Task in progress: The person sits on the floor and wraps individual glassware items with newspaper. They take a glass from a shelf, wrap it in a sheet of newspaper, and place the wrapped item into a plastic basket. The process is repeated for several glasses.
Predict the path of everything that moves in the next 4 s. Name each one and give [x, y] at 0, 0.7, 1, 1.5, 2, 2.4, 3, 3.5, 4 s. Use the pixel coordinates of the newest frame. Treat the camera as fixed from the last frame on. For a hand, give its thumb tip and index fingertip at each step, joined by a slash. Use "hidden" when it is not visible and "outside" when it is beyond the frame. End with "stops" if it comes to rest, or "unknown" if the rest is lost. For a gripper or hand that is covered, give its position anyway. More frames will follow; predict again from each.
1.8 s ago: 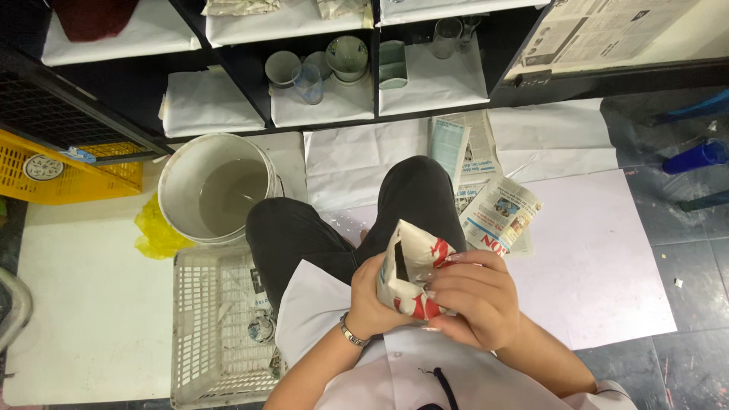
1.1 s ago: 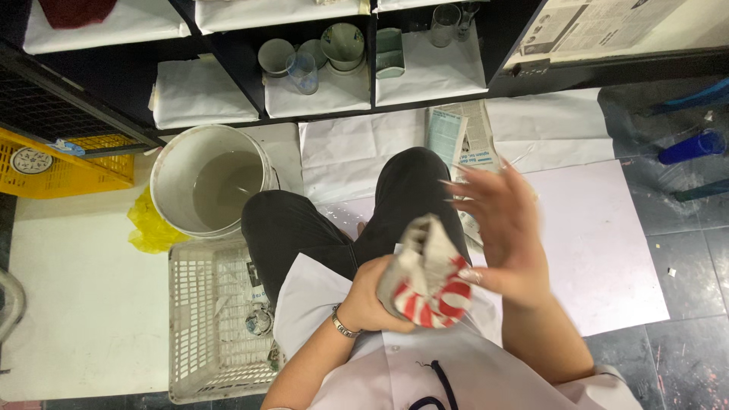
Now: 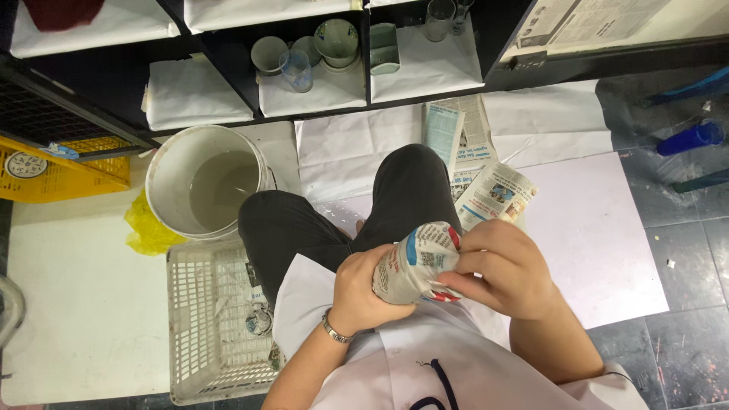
glass wrapped in newspaper: [412, 266] [404, 271] [402, 269] [392, 260] [384, 216] [378, 228] [406, 281] [413, 282] [417, 282]
left hand: [416, 301]/[396, 248] [409, 295]/[397, 245] [407, 292]/[395, 245] [399, 282]/[384, 239] [410, 261]/[361, 206] [367, 241]/[377, 192] [421, 317]/[415, 273] [431, 318]/[425, 268] [433, 320]/[431, 267]
right hand: [436, 289]/[455, 265] [445, 341]/[412, 294] [427, 313]/[409, 284] [412, 277]/[404, 226] [440, 240]/[451, 209] [416, 290]/[451, 266] [442, 315]/[439, 277] [430, 300]/[435, 277] [421, 269]/[422, 219]

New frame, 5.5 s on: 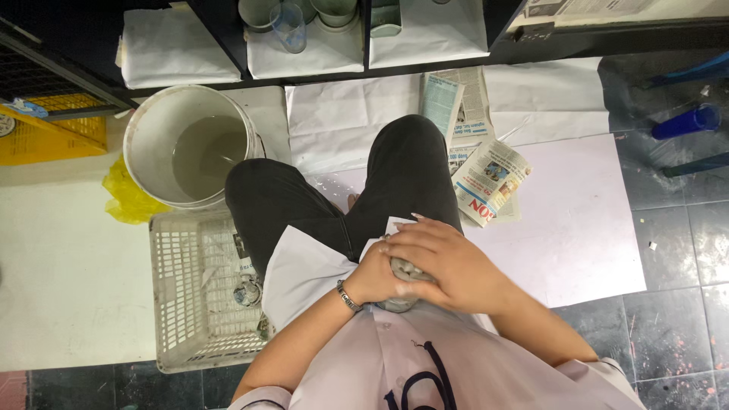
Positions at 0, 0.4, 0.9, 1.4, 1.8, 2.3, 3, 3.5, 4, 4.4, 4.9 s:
glass wrapped in newspaper: [404, 279] [401, 281] [401, 281] [401, 285] [403, 280] [425, 230] [283, 248] [174, 307] [204, 321] [213, 340] [231, 349]
left hand: [425, 289]/[422, 257] [425, 281]/[422, 254] [428, 287]/[421, 254] [414, 287]/[421, 260] [412, 291]/[417, 261] [363, 279]/[362, 203] [351, 243]/[312, 217] [219, 293]/[177, 302] [234, 311]/[205, 323] [232, 320]/[219, 350] [246, 328]/[245, 360]
right hand: [406, 286]/[387, 249] [410, 264]/[388, 250] [402, 254]/[381, 229] [399, 258]/[395, 253] [399, 256]/[386, 230] [467, 187]/[461, 187] [336, 214]/[309, 226] [353, 196]/[349, 200] [407, 192]/[401, 193] stops

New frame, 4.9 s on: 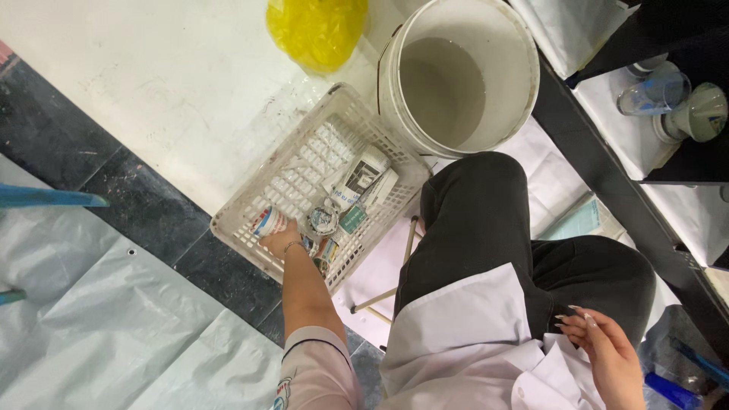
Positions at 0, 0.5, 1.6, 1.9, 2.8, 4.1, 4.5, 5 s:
glass wrapped in newspaper: [275, 225] [286, 223] [520, 309] stops
newspaper sheet with blue panel and photo: hidden hidden outside outside outside outside [706, 292] [644, 285]
left hand: [295, 219]/[265, 239] [312, 239]/[281, 242] [512, 277]/[517, 241] [517, 267]/[520, 240] [512, 258]/[512, 244] [556, 257]/[555, 230] [671, 365]/[679, 313] [620, 271]/[624, 252]
right hand: [594, 321]/[577, 311] [597, 314]/[582, 303] [669, 287]/[657, 275] outside outside outside outside [706, 350]/[692, 332]

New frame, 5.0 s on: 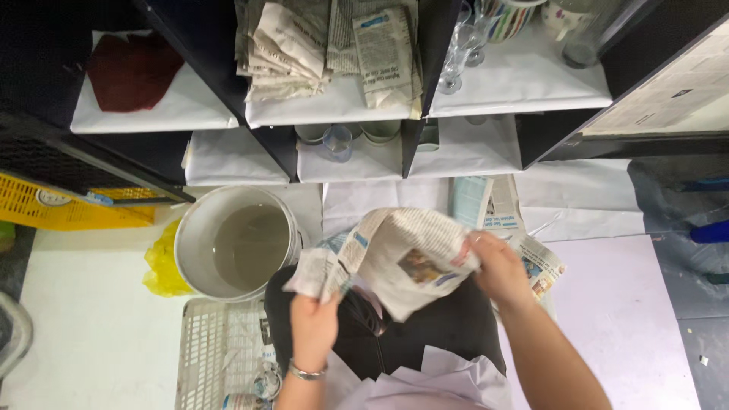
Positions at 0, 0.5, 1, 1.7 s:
newspaper sheet with blue panel and photo: [387, 257] [403, 269] [404, 289] [432, 297]
left hand: [337, 284]/[334, 267] [339, 286]/[309, 248] [328, 279]/[333, 280] [377, 321]/[393, 327]
right hand: [471, 249]/[459, 242] [482, 250]/[462, 249] [481, 242]/[469, 242] [457, 81]/[475, 45]

